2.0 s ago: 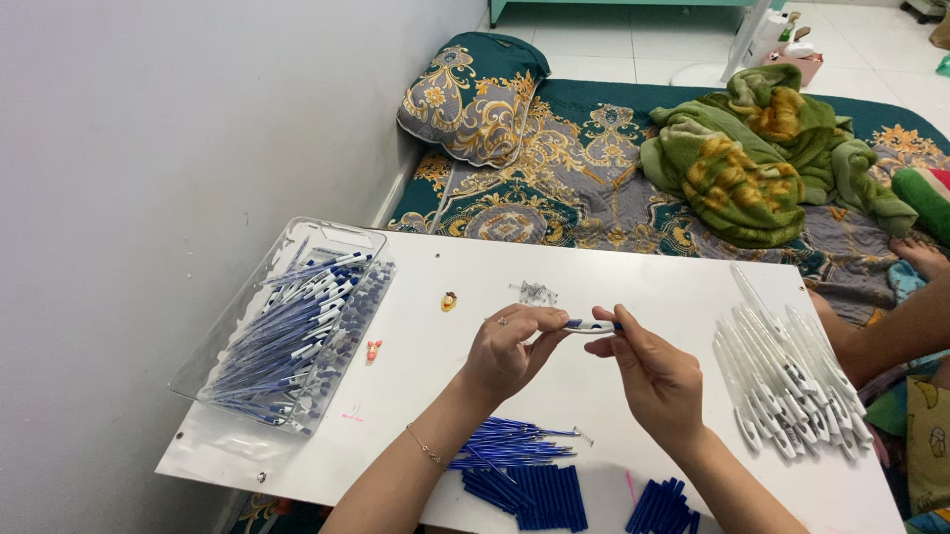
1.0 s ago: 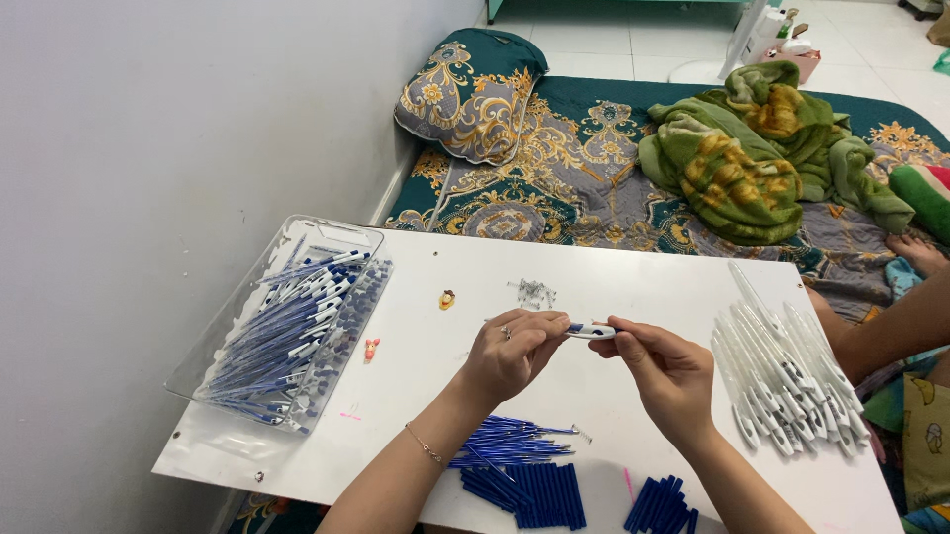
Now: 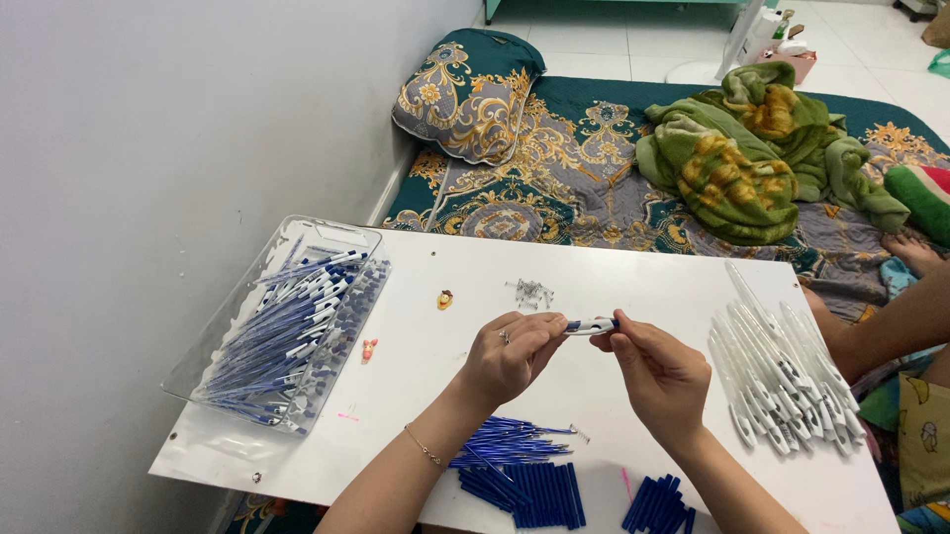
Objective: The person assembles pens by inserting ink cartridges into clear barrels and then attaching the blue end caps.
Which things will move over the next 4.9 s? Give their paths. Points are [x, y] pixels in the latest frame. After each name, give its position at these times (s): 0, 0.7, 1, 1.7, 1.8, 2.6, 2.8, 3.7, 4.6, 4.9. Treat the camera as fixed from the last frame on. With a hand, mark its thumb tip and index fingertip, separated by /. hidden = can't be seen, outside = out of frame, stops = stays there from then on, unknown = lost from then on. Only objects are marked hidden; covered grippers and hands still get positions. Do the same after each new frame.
blue and white pen: [576, 326] [579, 331] [576, 329] [579, 332] [578, 332] [582, 335] [580, 336] [362, 251] hidden hidden
left hand: [567, 333]/[554, 334] [573, 337]/[553, 334] [566, 334]/[552, 332] [561, 345]/[554, 350] [566, 343]/[552, 348] [568, 340]/[566, 339] [575, 335]/[560, 342] [345, 278]/[358, 252] [536, 409]/[540, 401] [529, 421]/[535, 423]
right hand: [616, 341]/[615, 317] [624, 339]/[621, 325] [615, 345]/[613, 324] [617, 343]/[611, 329] [615, 345]/[612, 328] [631, 332]/[621, 339] [625, 335]/[617, 333] [594, 345]/[595, 320] [598, 436]/[598, 441] [602, 441]/[598, 447]

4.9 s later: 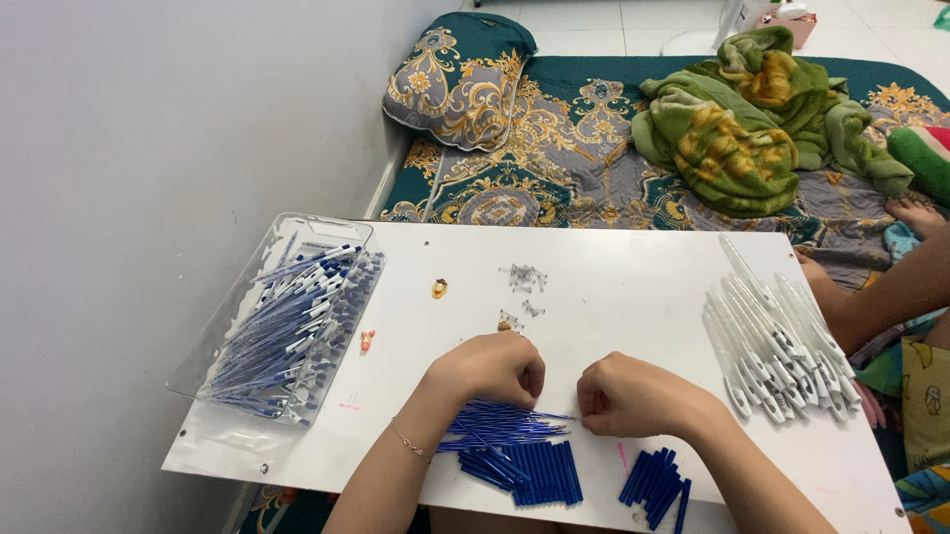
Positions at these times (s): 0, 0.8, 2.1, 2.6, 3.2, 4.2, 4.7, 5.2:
blue ink cartridge: [540, 415] [553, 391] [587, 333] [585, 332] [582, 329] [543, 317] hidden hidden
clear pen barrel with white clip: hidden hidden [719, 298] [659, 278] [660, 276] [564, 315] [550, 307] [554, 306]
left hand: [523, 402]/[529, 404] [552, 396]/[548, 393] [583, 345]/[590, 336] [583, 344]/[589, 335] [580, 343]/[584, 334] [566, 324]/[588, 298] [545, 294]/[555, 283] [547, 295]/[559, 277]
right hand: [596, 418]/[593, 425] [571, 396]/[569, 391] [720, 276]/[724, 269] [681, 266]/[679, 250] [686, 263]/[682, 249] [585, 304]/[576, 313] [573, 456]/[594, 450] [574, 454]/[596, 450]

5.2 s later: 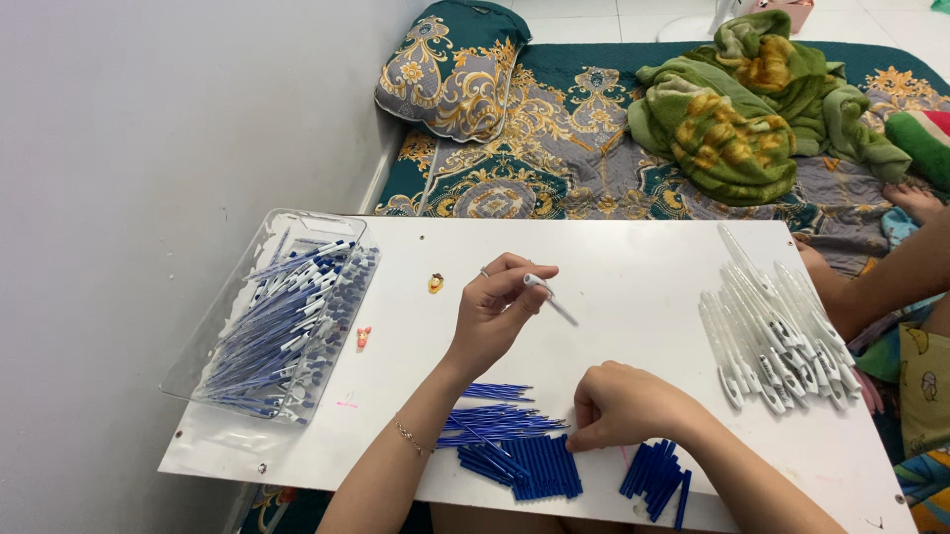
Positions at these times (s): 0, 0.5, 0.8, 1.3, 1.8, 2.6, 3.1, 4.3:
clear pen barrel with white clip: [551, 300] [542, 288] [542, 296] [560, 310] [558, 313] [557, 314] [570, 315] [564, 339]
blue end cap tube: [574, 464] [600, 471] [601, 439] [630, 298] [609, 305] [594, 306] [604, 304] [604, 309]
left hand: [543, 289]/[555, 270] [537, 293]/[567, 265] [537, 296]/[562, 266] [556, 310]/[578, 304] [555, 311]/[576, 305] [554, 320]/[579, 306] [568, 318]/[589, 299] [567, 344]/[598, 307]
right hand: [573, 446]/[594, 442] [587, 448]/[600, 449] [590, 413]/[586, 416] [647, 291]/[649, 275] [633, 304]/[631, 305] [599, 312]/[592, 299] [610, 304]/[605, 297] [612, 305]/[603, 295]

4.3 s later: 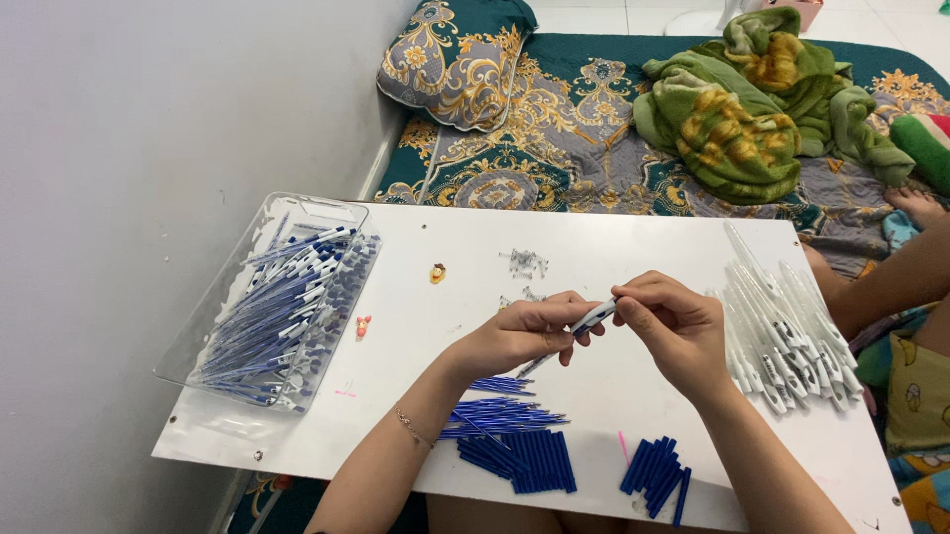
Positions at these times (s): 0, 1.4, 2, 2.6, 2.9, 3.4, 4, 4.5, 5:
blue ink cartridge: hidden [483, 380] [493, 374] [509, 344] [630, 269] [630, 278] [628, 278] [597, 274] [562, 272]
small metal spring: hidden hidden hidden [524, 253] [550, 281] [580, 295] [582, 299] [583, 299] hidden
left hand: [574, 339]/[607, 303] [511, 307]/[516, 305] [515, 301]/[511, 296] [524, 251]/[526, 251] [554, 281]/[554, 278] [579, 309]/[579, 304] [580, 311]/[579, 306] [578, 314]/[584, 301] [571, 309]/[572, 305]
right hand: [620, 301]/[612, 291] [523, 378]/[520, 371] [536, 378]/[532, 375] [546, 368]/[543, 368] [605, 291]/[601, 284] [598, 293]/[593, 287] [596, 296]/[595, 291] [582, 313]/[579, 291] [745, 256]/[764, 255]

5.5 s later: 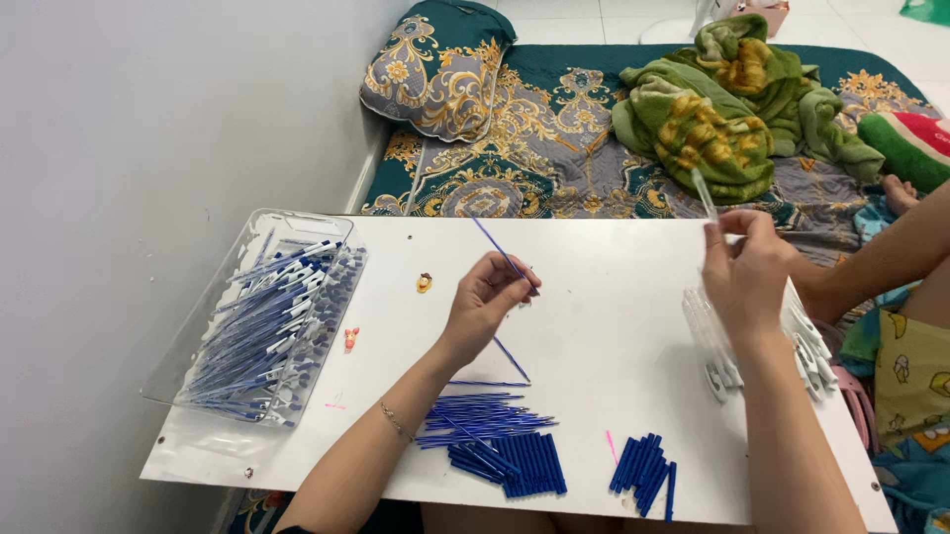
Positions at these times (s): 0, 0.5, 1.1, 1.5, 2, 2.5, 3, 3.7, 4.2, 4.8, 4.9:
blue ink cartridge: [503, 254] [493, 251] [496, 251] [503, 254] [520, 290] hidden hidden hidden hidden hidden hidden
clear pen barrel with white clip: [711, 212] [572, 352] [571, 352] [569, 352] [521, 292] [516, 289] [534, 314] [534, 313] [543, 305] [550, 307] [551, 304]
blue end cap tube: hidden hidden hidden hidden [622, 467] [622, 467] [620, 466] [590, 437] [586, 434] [611, 309] [605, 311]
blue end cap tube: hidden hidden hidden hidden hidden hidden [628, 465] [619, 442] [609, 439] [596, 435] [596, 435]
left hand: [525, 283]/[524, 275] [516, 274]/[514, 266] [516, 276]/[518, 267] [524, 286]/[526, 274] [509, 274]/[505, 236] [531, 295]/[521, 280] [553, 319]/[544, 309] [552, 315]/[556, 307] [545, 310]/[559, 300] [548, 308]/[551, 307] [550, 305]/[552, 304]
right hand: [711, 223]/[724, 223] [551, 344]/[555, 358] [549, 348]/[551, 357] [550, 351]/[549, 358] [567, 328]/[545, 322] [609, 438]/[627, 433] [641, 455]/[625, 448] [606, 428]/[596, 416] [606, 431]/[591, 425] [620, 315]/[618, 307] [615, 317]/[610, 308]

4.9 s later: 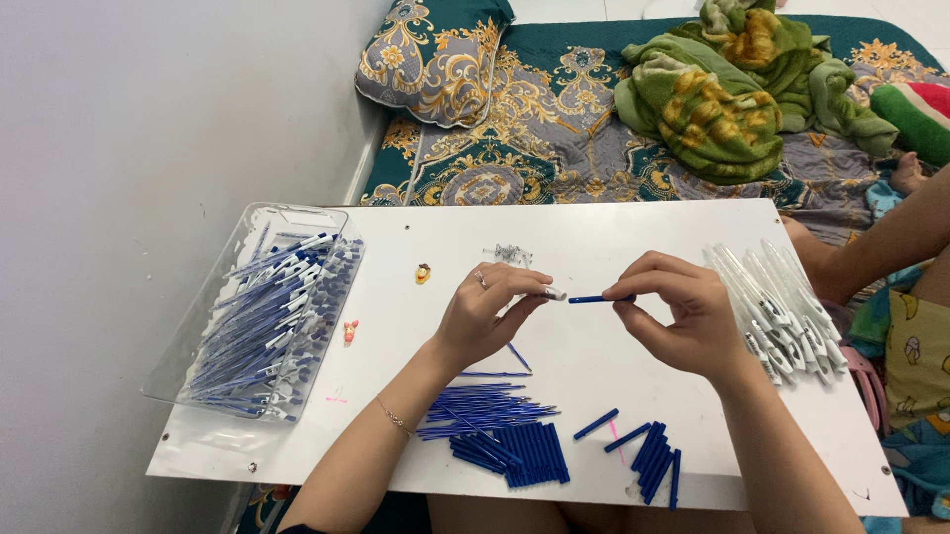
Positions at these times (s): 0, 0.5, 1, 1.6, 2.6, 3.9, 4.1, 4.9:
clear pen barrel with white clip: [546, 292] [547, 297] [551, 300] [551, 305] [559, 309] stops
blue end cap tube: [600, 298] [595, 294] [591, 291] [578, 291] [598, 280] [597, 280] [591, 276] [603, 282]
left hand: [545, 293]/[547, 292] [546, 300]/[555, 290] [545, 300]/[556, 289] [545, 299]/[564, 295] [550, 316]/[580, 298] stops
right hand: [611, 303]/[606, 295] [606, 293]/[595, 288] [602, 287]/[590, 286] [585, 297]/[562, 269] [603, 281]/[595, 274] [603, 280]/[597, 269] [594, 280]/[589, 270] [607, 273]/[596, 277]

